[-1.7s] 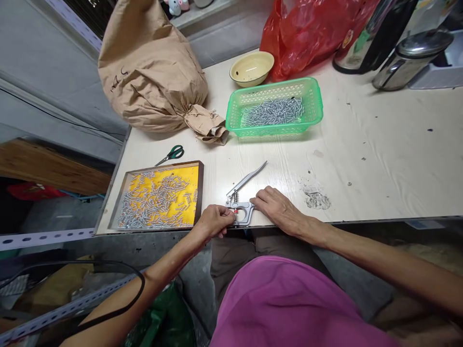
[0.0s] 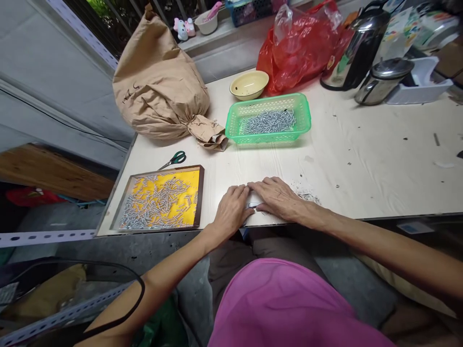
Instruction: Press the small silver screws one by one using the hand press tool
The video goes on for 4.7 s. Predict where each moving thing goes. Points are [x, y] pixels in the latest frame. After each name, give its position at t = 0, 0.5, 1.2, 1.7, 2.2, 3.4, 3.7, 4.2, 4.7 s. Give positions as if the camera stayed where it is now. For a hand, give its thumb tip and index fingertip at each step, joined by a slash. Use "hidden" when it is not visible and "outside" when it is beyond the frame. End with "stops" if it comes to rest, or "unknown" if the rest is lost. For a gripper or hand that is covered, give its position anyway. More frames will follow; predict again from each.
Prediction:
silver hand press pliers: [250, 202] [255, 199] [246, 193] [235, 201] [237, 196] [236, 207] [234, 208] [236, 206] [241, 202]
small silver screw: hidden hidden hidden hidden hidden hidden hidden [197, 206] [229, 210]
left hand: [252, 210]/[253, 191] [255, 205]/[255, 191] [256, 205]/[257, 191] [271, 222]/[268, 204] [269, 224]/[268, 207] [180, 211]/[184, 211] [186, 207]/[188, 210] [196, 210]/[198, 210] [230, 210]/[229, 215]
right hand: [257, 205]/[250, 188] [261, 204]/[261, 193] [257, 196]/[259, 186] [240, 191]/[238, 190] unknown

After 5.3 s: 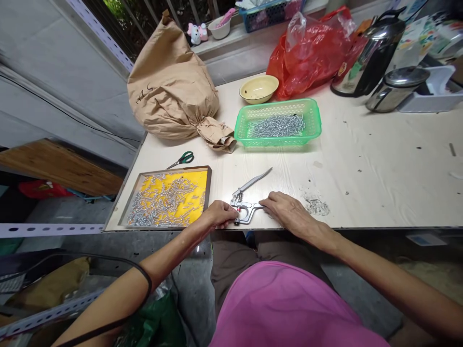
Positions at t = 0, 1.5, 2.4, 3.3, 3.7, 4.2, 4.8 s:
silver hand press pliers: [250, 204] [261, 203] [245, 203] [244, 204] [248, 213] [247, 210] [246, 209]
small silver screw: hidden hidden hidden hidden hidden [209, 210] [235, 216]
left hand: [242, 214]/[237, 219] [262, 212]/[260, 194] [280, 234]/[277, 212] [257, 238]/[257, 219] [186, 211]/[192, 209] [208, 214]/[210, 213] [236, 217]/[234, 221]
right hand: [268, 208]/[263, 208] [270, 209]/[270, 198] [264, 184]/[264, 183] [217, 182]/[214, 183] [258, 139]/[256, 131] [257, 218]/[257, 216] [261, 214]/[265, 216]

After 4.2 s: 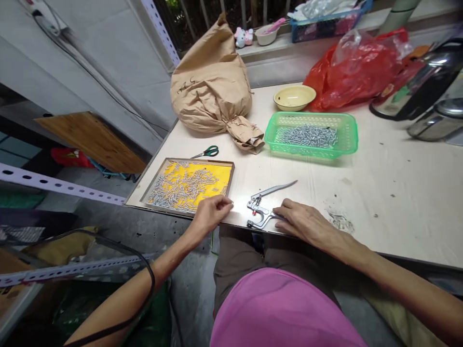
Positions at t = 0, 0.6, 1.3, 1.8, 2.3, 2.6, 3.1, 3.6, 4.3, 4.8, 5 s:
silver hand press pliers: [266, 210] [266, 209] [266, 208] [266, 208] [280, 208] [282, 208] [278, 204] [261, 204] [260, 212] stops
small silver screw: [231, 202] [255, 214] [254, 215] [255, 214] hidden hidden hidden hidden hidden hidden hidden
left hand: [230, 205]/[231, 205] [256, 214]/[253, 218] [256, 216]/[252, 220] [258, 214]/[251, 219] [280, 218]/[286, 195] [285, 217]/[284, 200] [282, 209]/[276, 199] [305, 242]/[300, 218] [294, 244]/[292, 222] [215, 192]/[214, 192] [217, 191]/[214, 194]
right hand: [280, 219]/[278, 218] [283, 217]/[286, 220] [281, 221]/[279, 188] [284, 215]/[280, 201] [290, 222]/[288, 196] [291, 214]/[290, 205] [288, 206]/[287, 202] [287, 181]/[284, 183] [241, 204]/[240, 206] [281, 162]/[279, 155] [281, 183]/[276, 179]

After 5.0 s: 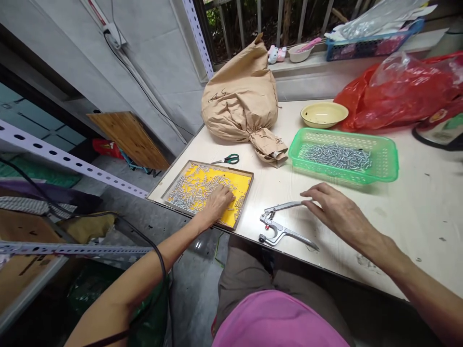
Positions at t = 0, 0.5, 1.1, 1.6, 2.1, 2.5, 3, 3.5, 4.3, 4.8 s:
silver hand press pliers: [281, 227] [284, 223] [286, 223] [284, 223] [287, 222] [289, 223] [299, 226] [302, 220] [281, 218] [277, 221]
small silver screw: hidden [264, 218] [269, 228] [270, 230] [270, 230] [269, 230] hidden hidden hidden hidden
left hand: [234, 198]/[231, 201] [264, 219]/[261, 221] [275, 231]/[262, 234] [278, 233]/[263, 235] [280, 234]/[264, 234] [278, 232]/[263, 235] [294, 234]/[303, 212] [302, 227]/[294, 218] [323, 261]/[318, 236] [322, 267]/[318, 235]
right hand: [306, 201]/[300, 196] [305, 226]/[300, 222] [309, 241]/[303, 238] [300, 240]/[296, 200] [302, 235]/[299, 210] [304, 234]/[303, 220] [308, 239]/[308, 213] [309, 224]/[310, 224] [305, 199]/[307, 199] [261, 230]/[257, 228]

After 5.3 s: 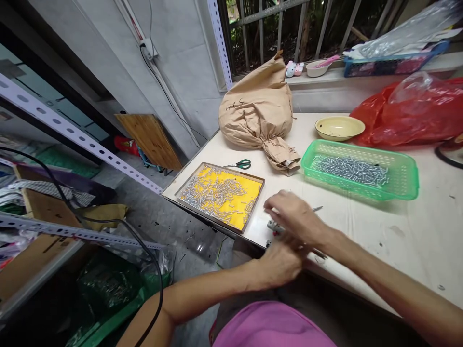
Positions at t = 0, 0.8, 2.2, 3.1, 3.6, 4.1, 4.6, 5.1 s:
silver hand press pliers: [288, 229] [290, 232] [291, 228] [308, 231] [306, 224] [294, 219] [282, 225] [288, 226]
right hand: [270, 210]/[268, 211] [323, 234]/[316, 229] [308, 247]/[308, 209] [312, 243]/[314, 226] [310, 226]/[314, 227] [318, 220]/[316, 216] [289, 219]/[288, 218] [275, 207]/[274, 208]

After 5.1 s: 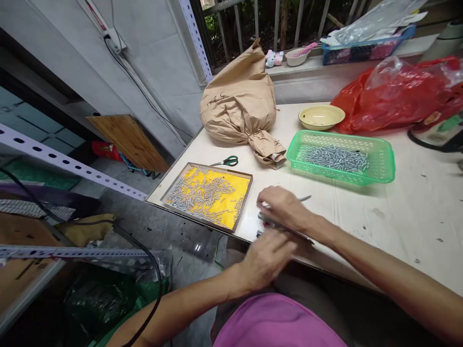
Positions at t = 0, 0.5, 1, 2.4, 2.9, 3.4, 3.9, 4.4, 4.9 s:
silver hand press pliers: [278, 222] [278, 221] [279, 221] [280, 222] [280, 222] [278, 221] [288, 221] [293, 221] [278, 220]
small silver screw: hidden hidden [261, 220] [265, 229] [265, 229] [265, 230] hidden hidden hidden
left hand: [287, 252]/[291, 242] [224, 199]/[226, 202] [264, 221]/[261, 223] [267, 231]/[262, 236] [268, 232]/[259, 236] [270, 232]/[260, 235] [287, 234]/[291, 212] [292, 229]/[288, 222] [300, 248]/[307, 237]
right hand: [263, 204]/[262, 205] [314, 181]/[310, 173] [295, 236]/[291, 231] [305, 234]/[297, 234] [301, 232]/[296, 234] [292, 234]/[288, 204] [296, 234]/[296, 216] [299, 227]/[300, 227] [305, 209]/[306, 211]

